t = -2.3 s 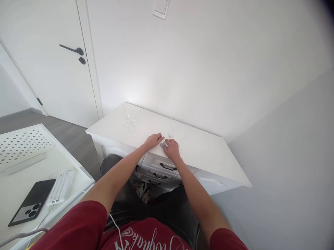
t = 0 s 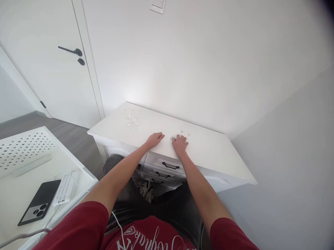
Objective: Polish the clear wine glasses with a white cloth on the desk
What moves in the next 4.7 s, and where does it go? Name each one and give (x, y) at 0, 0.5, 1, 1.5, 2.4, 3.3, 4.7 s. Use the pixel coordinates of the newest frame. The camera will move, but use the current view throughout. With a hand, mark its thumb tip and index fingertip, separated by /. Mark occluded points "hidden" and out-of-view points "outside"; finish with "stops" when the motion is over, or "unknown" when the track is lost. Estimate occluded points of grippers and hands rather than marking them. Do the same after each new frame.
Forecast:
small clear wine glass: (134, 127) (134, 127) (134, 127) (134, 127) hidden (135, 129) (160, 136)
left hand: (164, 135)/(160, 140) (162, 133)/(161, 138) (146, 134)/(148, 137) (135, 132)/(125, 131) unknown

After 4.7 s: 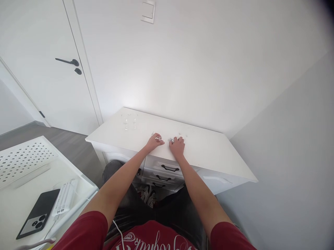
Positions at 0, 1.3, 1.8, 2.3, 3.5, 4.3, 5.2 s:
white cloth: (170, 141) (164, 142) (162, 145) (165, 142) stops
left hand: (165, 142)/(161, 138) (160, 134)/(156, 135) (161, 134)/(158, 138) (163, 138)/(162, 134) (161, 136)/(160, 137) (163, 138)/(162, 135) (164, 140)/(163, 134)
right hand: (173, 142)/(174, 141) (167, 142)/(165, 140) (164, 146)/(162, 144) (167, 143)/(164, 139) (166, 143)/(164, 140) (167, 143)/(165, 140) (169, 141)/(166, 138)

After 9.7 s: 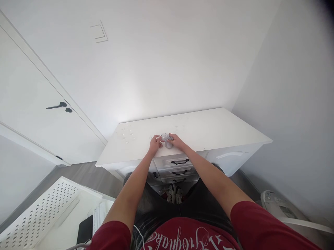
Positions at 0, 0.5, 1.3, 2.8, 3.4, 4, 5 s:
white cloth: (168, 142) (168, 141) (167, 140) (173, 136) (172, 132) (170, 130) (163, 132)
left hand: (161, 137)/(161, 137) (161, 136)/(162, 138) (164, 139)/(161, 133) (158, 135)/(162, 139) (164, 141)/(164, 143) stops
right hand: (167, 140)/(165, 138) (167, 140)/(166, 139) (168, 138)/(166, 137) (174, 133)/(173, 133) (173, 133)/(171, 132) (172, 135)/(166, 132) (169, 140)/(162, 133)

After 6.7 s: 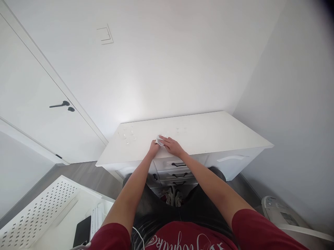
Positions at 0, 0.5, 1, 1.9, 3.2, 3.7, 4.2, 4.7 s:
white cloth: (160, 141) (162, 138) (166, 132) (163, 137) (164, 135) (160, 140) (163, 135) (161, 138)
left hand: (162, 143)/(163, 145) (164, 143)/(165, 146) (165, 142)/(166, 145) (164, 143)/(163, 142) (165, 144)/(162, 137) (163, 143)/(163, 143) stops
right hand: (167, 144)/(159, 140) (169, 142)/(161, 137) (173, 140)/(167, 131) (170, 142)/(163, 136) (171, 141)/(164, 135) (169, 143)/(161, 138) (170, 141)/(164, 135) (169, 142)/(162, 138)

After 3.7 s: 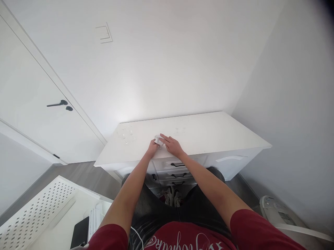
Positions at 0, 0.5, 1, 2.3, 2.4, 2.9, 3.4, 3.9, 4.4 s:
white cloth: (159, 140) (163, 135) (160, 138) (165, 134) (165, 134) (163, 136) (158, 140) (164, 136) (163, 136)
right hand: (168, 143)/(160, 138) (169, 141)/(163, 135) (168, 142)/(161, 138) (172, 140)/(167, 132) (172, 141)/(166, 133) (171, 141)/(165, 134) (169, 143)/(161, 137) (171, 142)/(164, 133) (171, 142)/(164, 135)

